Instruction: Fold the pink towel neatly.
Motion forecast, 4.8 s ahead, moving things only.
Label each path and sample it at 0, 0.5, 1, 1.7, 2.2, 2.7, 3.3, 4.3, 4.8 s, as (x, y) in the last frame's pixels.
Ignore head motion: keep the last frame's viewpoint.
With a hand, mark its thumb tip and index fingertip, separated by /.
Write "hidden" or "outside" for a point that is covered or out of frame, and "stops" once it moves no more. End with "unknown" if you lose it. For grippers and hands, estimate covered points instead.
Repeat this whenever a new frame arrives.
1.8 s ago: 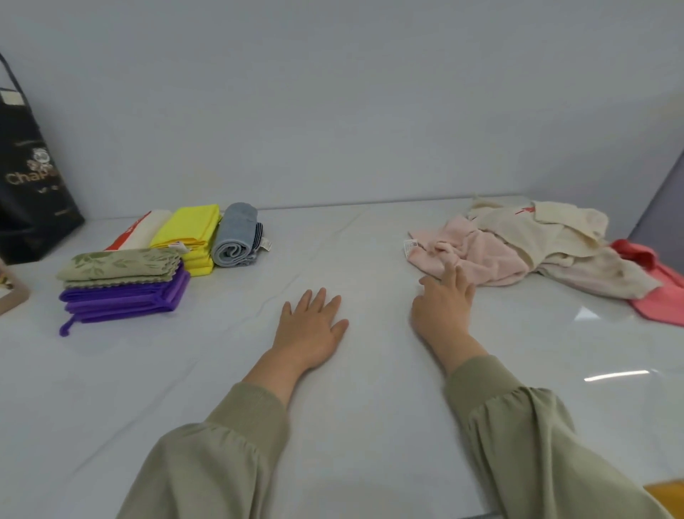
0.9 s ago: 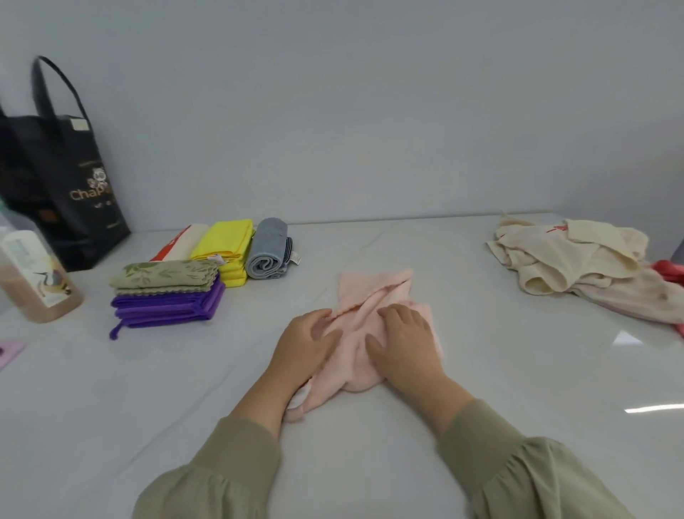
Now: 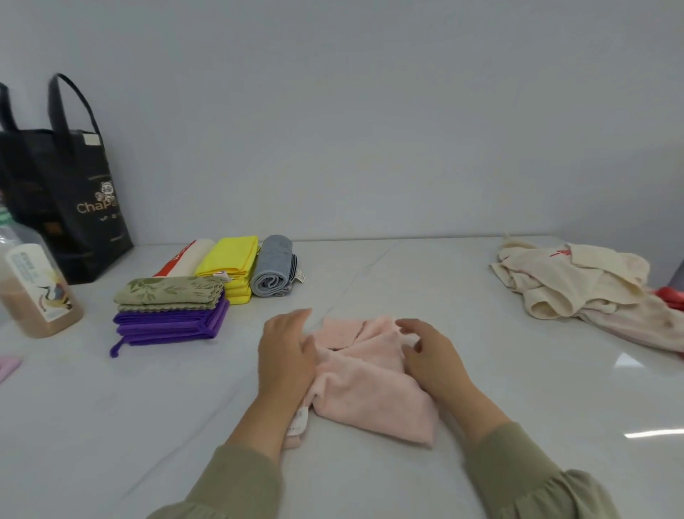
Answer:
pink towel: (366, 380) (362, 387) (350, 378) (363, 363) (364, 357) (365, 364) (352, 402) (369, 399) (364, 394)
left hand: (306, 335)/(306, 306) (293, 337)/(299, 345) (253, 303)/(270, 307) (252, 304)/(261, 307) (335, 354)/(339, 333) (344, 367)/(349, 340) (297, 384)/(285, 371) (343, 343)/(332, 318) (333, 333)/(326, 311)
right hand: (406, 343)/(394, 324) (404, 347)/(411, 347) (422, 354)/(413, 334) (465, 298)/(468, 283) (401, 338)/(412, 363) (387, 401)/(417, 397) (384, 394)/(391, 363) (388, 314)/(397, 287) (376, 344)/(376, 318)

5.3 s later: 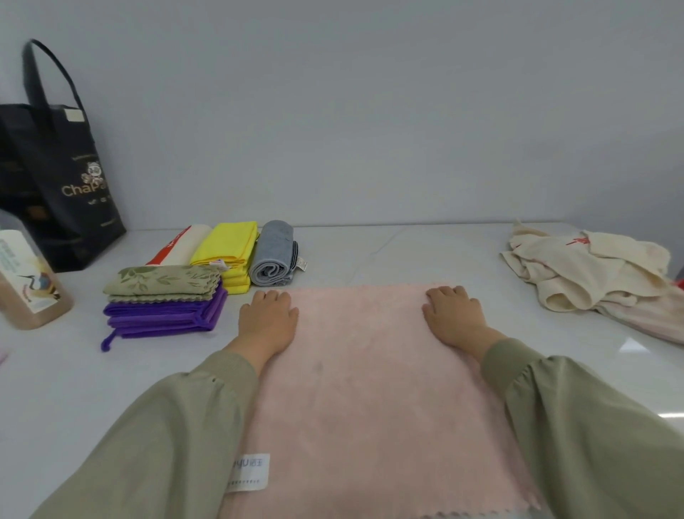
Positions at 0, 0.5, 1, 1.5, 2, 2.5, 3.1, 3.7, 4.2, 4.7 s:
pink towel: (372, 391) (367, 384) (378, 381) (383, 321) (388, 342) (386, 348) (390, 353) (384, 372) (386, 366) (381, 366)
left hand: (293, 303)/(286, 298) (267, 298)/(270, 295) (282, 292)/(283, 306) (283, 218)/(284, 229) (286, 304)/(288, 290) (276, 364)/(286, 359) (278, 375)/(283, 384) (346, 345)/(349, 323) (339, 342)/(328, 315) (313, 331)/(301, 312)
right hand: (427, 302)/(430, 294) (442, 290)/(438, 281) (467, 286)/(459, 290) (455, 225)/(447, 219) (487, 289)/(492, 271) (515, 352)/(497, 341) (518, 361)/(510, 358) (414, 334)/(405, 318) (427, 331)/(434, 309) (440, 329)/(448, 312)

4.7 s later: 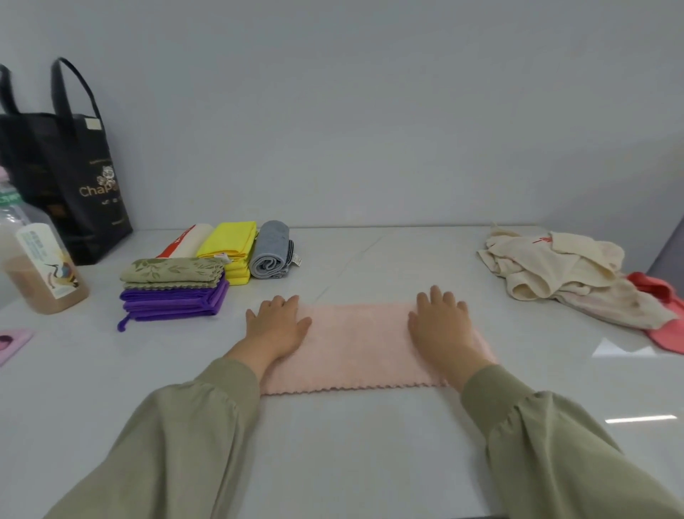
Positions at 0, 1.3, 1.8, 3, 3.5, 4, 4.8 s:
pink towel: (366, 345) (377, 368) (377, 364) (373, 339) (370, 317) (369, 333) (370, 336)
left hand: (306, 314)/(295, 299) (357, 313)/(355, 299) (329, 286)/(328, 290) (327, 267)/(330, 267) (330, 248)/(331, 244) (323, 333)/(332, 327) (341, 364)/(340, 360)
right hand: (417, 310)/(425, 297) (392, 316)/(389, 303) (407, 288)/(415, 288) (403, 267)/(404, 270) (405, 234)/(404, 239) (415, 338)/(407, 330) (417, 362)/(406, 360)

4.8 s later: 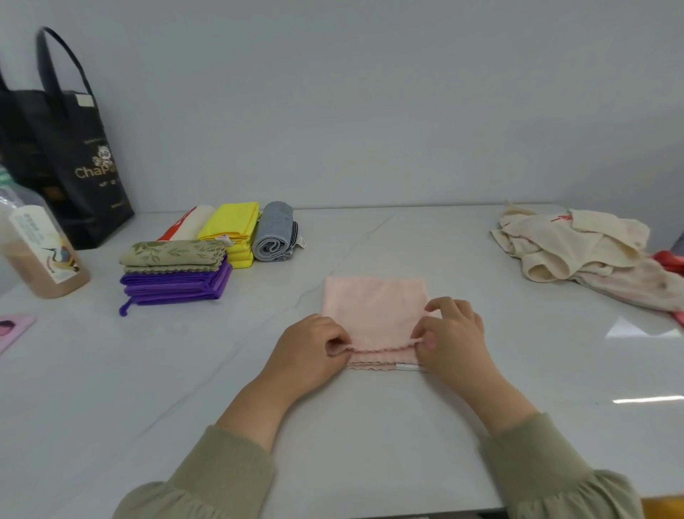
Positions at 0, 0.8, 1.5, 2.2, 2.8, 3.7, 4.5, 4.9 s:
pink towel: (377, 321) (379, 320) (362, 323) (365, 321) (377, 325) (376, 321) (373, 309) (376, 327)
left hand: (347, 350)/(347, 346) (331, 346)/(338, 355) (308, 284)/(311, 273) (342, 272)/(348, 259) (331, 295)/(322, 292) (344, 297)/(330, 287) (319, 290)/(325, 281) (319, 304)/(323, 309)
right hand: (427, 348)/(416, 345) (435, 354)/(432, 362) (363, 308)/(371, 284) (381, 294)/(375, 271) (408, 301)/(417, 279) (405, 284)/(412, 279) (414, 291)/(403, 285) (429, 293)/(416, 297)

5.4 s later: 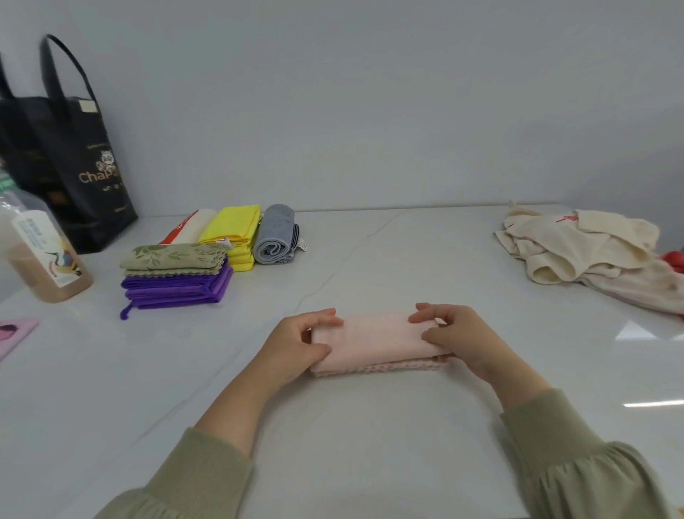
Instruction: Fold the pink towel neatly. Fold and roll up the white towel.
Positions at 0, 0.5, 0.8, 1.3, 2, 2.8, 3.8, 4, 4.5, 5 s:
pink towel: (379, 342) (377, 346) (367, 343) (290, 283) (275, 269) stops
white towel with red lettering: (576, 244) (576, 244) (576, 244) (576, 244) (576, 244) (576, 244) (412, 287) (410, 291) (407, 367) (400, 351)
left hand: (325, 350)/(347, 325) (369, 354)/(365, 313) (358, 360)/(355, 314) (283, 316)/(288, 301) (275, 289)/(266, 261) (437, 308)/(434, 284) (408, 300)/(406, 281) (409, 299)/(405, 299) (378, 317)/(353, 300) (352, 227)/(369, 240)
right hand: (426, 337)/(408, 324) (393, 338)/(386, 311) (383, 361)/(373, 319) (307, 297)/(304, 273) (296, 286)/(303, 260) (508, 284)/(509, 278) (433, 290)/(447, 288) (436, 295)/(442, 294) (507, 309)/(509, 281) (385, 276)/(360, 249)

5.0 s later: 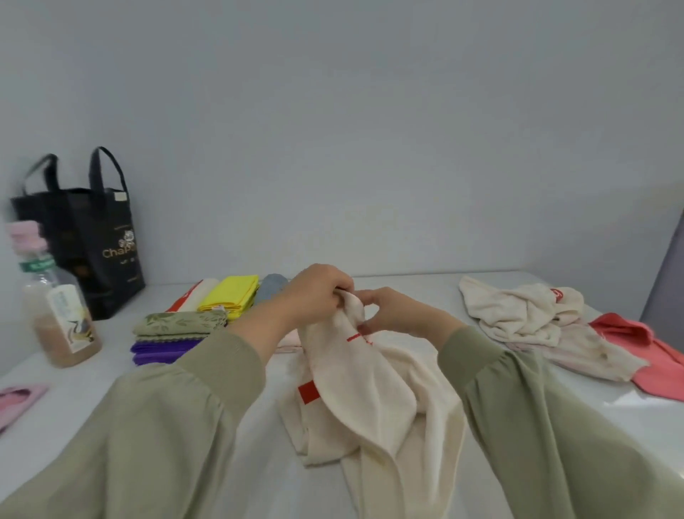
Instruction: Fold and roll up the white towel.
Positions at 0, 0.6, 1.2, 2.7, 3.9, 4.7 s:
white towel with red lettering: (374, 405) (331, 250) (344, 166) (365, 353) (360, 365) (355, 362)
left hand: (331, 297)/(345, 307) (274, 101)/(282, 101) outside (282, 310)/(288, 293) (285, 393)/(302, 381) (300, 407)/(303, 414)
right hand: (359, 337)/(339, 314) (398, 147)/(408, 137) outside (449, 301)/(442, 288) (450, 381)/(442, 378) (368, 419)/(369, 420)

